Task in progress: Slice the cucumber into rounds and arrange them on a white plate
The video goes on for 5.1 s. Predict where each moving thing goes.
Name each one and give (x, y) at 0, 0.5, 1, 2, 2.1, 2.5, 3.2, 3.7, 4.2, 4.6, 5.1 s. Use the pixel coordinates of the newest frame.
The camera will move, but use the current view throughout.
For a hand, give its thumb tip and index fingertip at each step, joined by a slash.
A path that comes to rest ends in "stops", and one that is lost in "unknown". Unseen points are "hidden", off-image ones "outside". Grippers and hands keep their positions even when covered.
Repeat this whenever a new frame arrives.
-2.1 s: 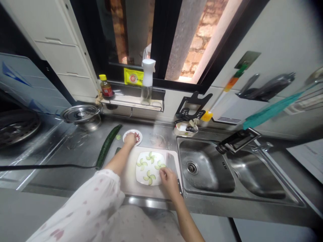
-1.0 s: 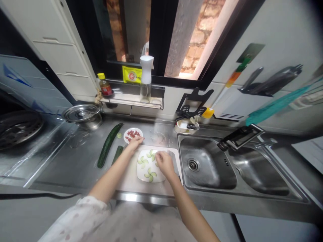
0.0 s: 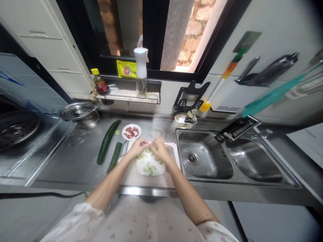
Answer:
small red garnish piece: (149, 143) hidden hidden hidden hidden hidden hidden hidden (150, 150) stops
left hand: (148, 144)/(148, 145) (146, 148)/(147, 147) (148, 148)/(148, 149) (149, 148)/(149, 149) (148, 148)/(148, 148) (149, 148)/(148, 148) (150, 149)/(149, 149) (150, 149)/(149, 149) (138, 141)/(138, 140) (132, 133)/(131, 131) (132, 132)/(132, 131)
right hand: (151, 144)/(151, 146) (153, 148)/(153, 150) (152, 149)/(152, 150) (153, 149)/(153, 149) (154, 149)/(154, 149) (153, 149)/(153, 149) (153, 151)/(154, 151) (153, 151)/(154, 152) (156, 157)/(155, 159) (156, 158)/(155, 160) (158, 159)/(157, 161)

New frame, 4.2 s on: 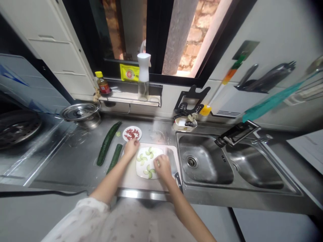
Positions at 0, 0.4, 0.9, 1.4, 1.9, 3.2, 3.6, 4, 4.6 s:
left hand: (138, 143)/(138, 142) (132, 135)/(131, 133) (133, 134)/(132, 132) (136, 132)/(135, 134) (143, 138)/(143, 139) (152, 152)/(152, 151) (154, 156)/(154, 155) (156, 158)/(157, 159) (158, 159)/(158, 160)
right hand: (156, 160)/(155, 162) (156, 160)/(155, 163) (158, 161)/(156, 164) (156, 159)/(154, 162) (155, 152)/(153, 154) (160, 152)/(159, 154) (162, 158)/(162, 160) stops

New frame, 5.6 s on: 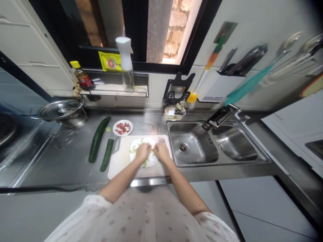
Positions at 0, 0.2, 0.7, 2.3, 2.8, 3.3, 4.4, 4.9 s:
left hand: (150, 148)/(150, 148) (149, 147)/(150, 148) (143, 144)/(143, 144) (128, 128)/(127, 125) (124, 128)/(124, 126) unknown

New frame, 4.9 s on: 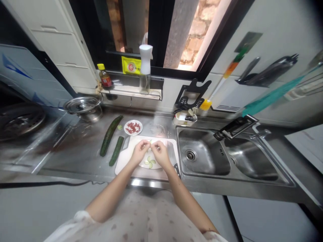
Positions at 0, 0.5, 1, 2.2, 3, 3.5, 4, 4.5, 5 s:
small red garnish piece: (150, 143) (150, 147) hidden hidden hidden hidden hidden (150, 162) (150, 162)
left hand: (150, 144)/(149, 145) (150, 147)/(150, 148) (146, 151)/(147, 150) (148, 159)/(148, 159) (148, 160)/(148, 160) (148, 159)/(148, 160) (149, 159)/(149, 159) (144, 149)/(145, 149) (131, 133)/(132, 132)
right hand: (152, 145)/(152, 147) (152, 149)/(152, 151) (154, 153)/(154, 155) (150, 160)/(151, 162) (151, 160)/(151, 161) (151, 160)/(151, 161) (153, 159)/(152, 159) (156, 159)/(155, 160) (158, 158)/(156, 160)

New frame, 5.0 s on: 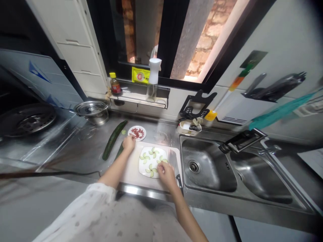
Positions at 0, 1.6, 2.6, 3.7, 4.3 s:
small red garnish piece: hidden hidden (149, 149) (148, 157) (147, 156)
right hand: (160, 167)/(158, 169) (158, 167)/(156, 167) (151, 150)/(149, 150) (150, 158)/(150, 159) (148, 158)/(149, 160)

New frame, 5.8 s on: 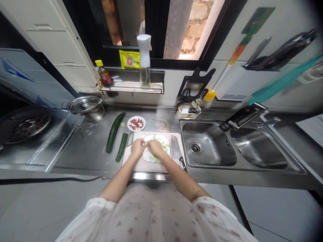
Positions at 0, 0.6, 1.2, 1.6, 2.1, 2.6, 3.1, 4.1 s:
right hand: (148, 145)/(149, 146) (149, 144)/(149, 145) (151, 144)/(151, 145) (151, 145)/(151, 146) (160, 144)/(159, 145) (169, 159)/(170, 156) (169, 158)/(169, 154) (172, 156)/(174, 152)

